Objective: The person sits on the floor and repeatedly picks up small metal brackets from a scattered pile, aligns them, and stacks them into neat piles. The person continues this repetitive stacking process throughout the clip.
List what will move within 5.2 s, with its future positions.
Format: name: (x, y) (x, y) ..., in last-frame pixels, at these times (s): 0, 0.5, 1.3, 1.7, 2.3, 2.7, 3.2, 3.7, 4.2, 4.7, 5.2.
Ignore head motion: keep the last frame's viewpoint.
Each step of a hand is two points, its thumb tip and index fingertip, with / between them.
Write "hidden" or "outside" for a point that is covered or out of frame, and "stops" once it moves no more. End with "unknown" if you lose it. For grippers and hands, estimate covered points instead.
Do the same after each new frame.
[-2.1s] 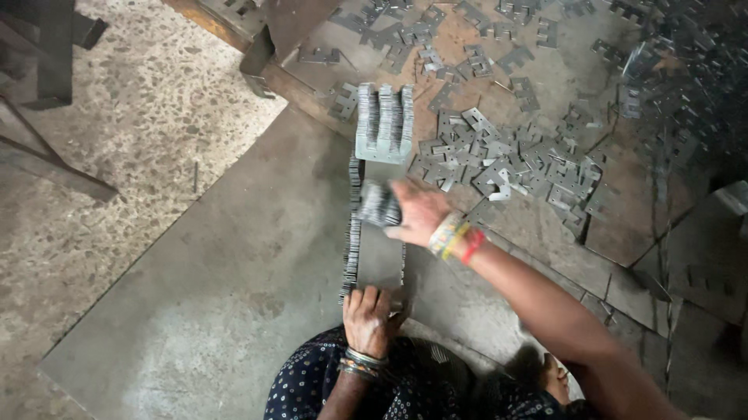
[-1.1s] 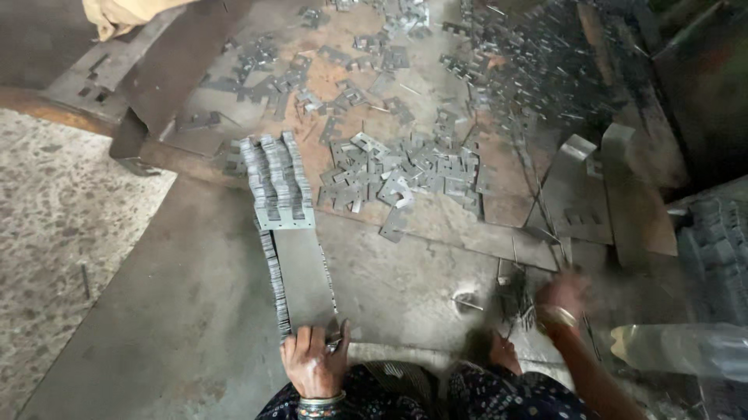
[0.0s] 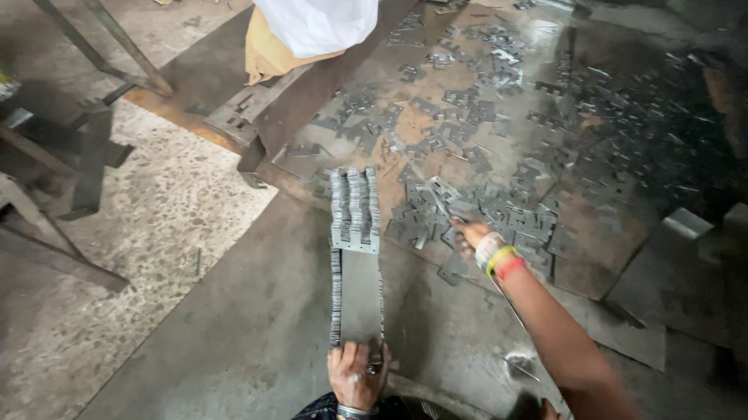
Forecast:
long thin metal rod: (473, 247) (507, 273) (484, 268) (506, 307) (545, 246) (529, 280) (524, 319) (483, 220) (496, 293) (503, 323) hidden
left hand: (383, 346)/(369, 351) (388, 350)/(373, 357) (394, 356)/(368, 355) (391, 361)/(363, 357) (433, 392)/(424, 386) (433, 384)/(424, 386) (427, 374)/(417, 379) (425, 367)/(416, 369) (442, 378)/(431, 378) (447, 392)/(436, 379) (474, 401)/(452, 346)
right hand: (455, 225)/(454, 228) (558, 337)/(557, 319) (547, 347)/(551, 333) (523, 401)/(542, 372) (524, 223)/(527, 223) (538, 309)/(542, 298) (530, 400)/(542, 377) (511, 278)/(509, 268) (544, 370)/(544, 355) (542, 398)/(546, 382) (548, 402)/(553, 387)

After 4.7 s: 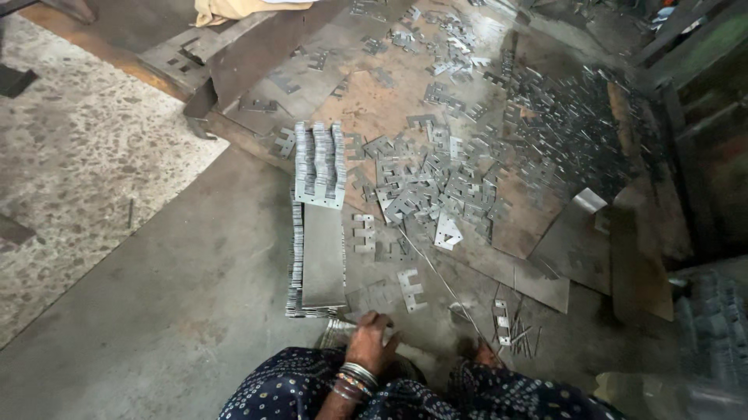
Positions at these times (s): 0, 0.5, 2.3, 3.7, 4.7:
long thin metal rod: (444, 283) hidden (548, 267) (509, 223) (442, 244)
left hand: (397, 335)/(387, 324) (416, 348)/(400, 301) (402, 330)/(383, 296) (398, 325)/(387, 299) (404, 322)/(392, 298)
right hand: (473, 344)/(476, 332) (477, 348)/(481, 337) (540, 286)/(543, 277) (503, 232)/(506, 222) (489, 330)/(497, 323)

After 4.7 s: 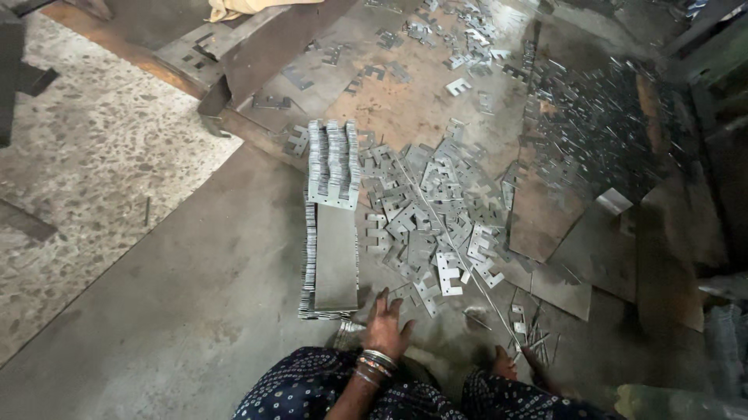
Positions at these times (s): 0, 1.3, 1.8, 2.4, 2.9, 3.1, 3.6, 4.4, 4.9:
long thin metal rod: (451, 245) (576, 262) (574, 243) stops
loose bundle of E-shaped metal plates: hidden hidden hidden hidden hidden (402, 302) (405, 313) (417, 302) (418, 309)
left hand: (412, 324)/(399, 300) (411, 331)/(399, 310) (421, 297)/(411, 281) (412, 303)/(414, 295) (413, 320)/(411, 303) (421, 326)/(415, 302) (429, 314)/(425, 306) (414, 295)/(422, 297) (417, 293)/(424, 292)
right hand: (498, 333)/(507, 325) (584, 302)/(588, 281) (485, 262)/(502, 263) (510, 240)/(514, 232) (503, 276)/(498, 264) (520, 282)/(518, 270) (510, 296)/(507, 294) (490, 293)/(475, 270) (488, 285)/(493, 271)

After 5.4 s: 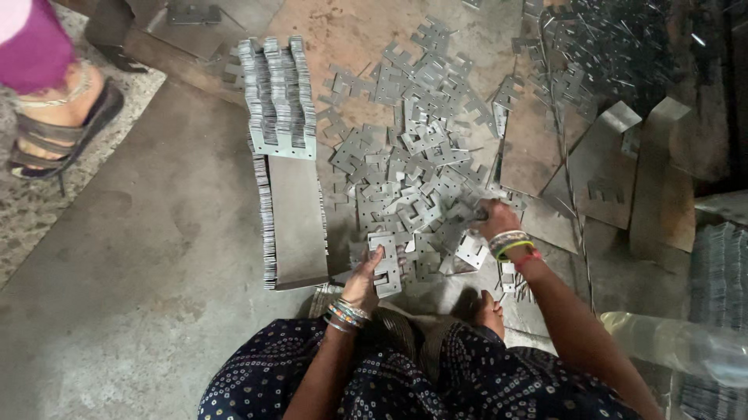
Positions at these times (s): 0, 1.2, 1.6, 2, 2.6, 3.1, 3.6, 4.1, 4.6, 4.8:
E-shaped metal plate: hidden hidden hidden hidden (452, 241) (428, 229) hidden hidden hidden hidden
E-shaped metal plate: hidden hidden hidden hidden hidden hidden hidden (431, 253) (401, 261) hidden
left hand: (374, 249)/(388, 248) (355, 238)/(374, 244) (346, 239)/(355, 232) (335, 242)/(373, 240) (335, 240)/(380, 240) (337, 236)/(380, 239) (352, 236)/(389, 241) (367, 237)/(392, 245) (356, 235)/(386, 242) (362, 238)/(391, 249)
right hand: (466, 229)/(476, 212) (423, 262)/(439, 237) (405, 253)/(417, 245) (393, 236)/(411, 218) (454, 234)/(439, 221) (446, 239)/(453, 224) (464, 251)/(463, 236) (421, 260)/(427, 231) (422, 256)/(419, 247) (436, 231)/(418, 215)

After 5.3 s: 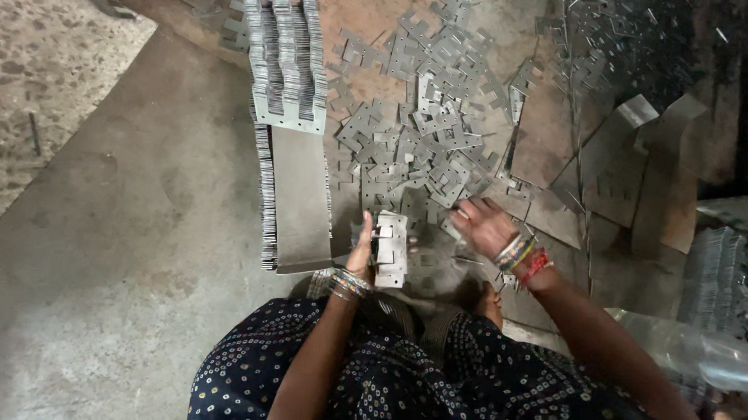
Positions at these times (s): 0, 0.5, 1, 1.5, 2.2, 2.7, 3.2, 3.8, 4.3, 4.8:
loose bundle of E-shaped metal plates: (389, 249) (386, 252) (389, 255) (382, 255) (387, 254) (381, 256) (377, 253) (374, 253) (382, 253) (376, 246)
left hand: (364, 215)/(398, 226) (377, 226)/(398, 232) (391, 242)/(395, 238) (386, 240)/(392, 237) (380, 249)/(388, 245) (386, 245)/(389, 238) (383, 238)/(384, 234) (372, 241)/(381, 235) (377, 243)/(387, 240) (354, 226)/(376, 225)
right hand: (463, 235)/(447, 214) (477, 217)/(474, 210) (438, 207)/(452, 174) (440, 216)/(455, 196) (465, 215)/(448, 194) (449, 233)/(451, 217) (447, 237)/(451, 226) (435, 226)/(421, 215) (440, 229)/(435, 203) (416, 239)/(422, 217)

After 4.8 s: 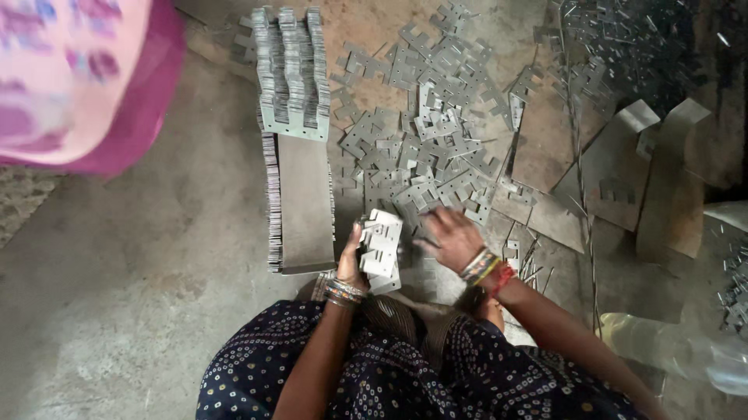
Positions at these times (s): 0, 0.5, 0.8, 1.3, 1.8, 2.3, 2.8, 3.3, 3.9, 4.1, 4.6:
loose bundle of E-shaped metal plates: (380, 249) (373, 249) (379, 247) (379, 252) (381, 255) (384, 253) (382, 261) (383, 265) (383, 261) (383, 256) (381, 262)
E-shaped metal plate: hidden hidden hidden hidden hidden hidden hidden hidden (439, 194) (437, 196) (417, 201)
left hand: (358, 228)/(380, 228) (366, 236)/(372, 231) (360, 226)/(381, 228) (378, 240)/(382, 234) (369, 237)/(381, 233) (372, 243)/(384, 241) (376, 254)/(389, 251) (370, 252)/(387, 244) (375, 254)/(388, 251) (377, 252)/(387, 249) (367, 246)/(377, 241)
right hand: (419, 242)/(424, 220) (437, 240)/(433, 231) (435, 273)/(421, 260) (456, 267)/(456, 254) (480, 211)/(501, 205) (461, 240)/(462, 225) (480, 208)/(468, 192) (442, 171)/(456, 156) (440, 202)/(452, 195) (443, 212)/(460, 209) (428, 212)/(436, 189)

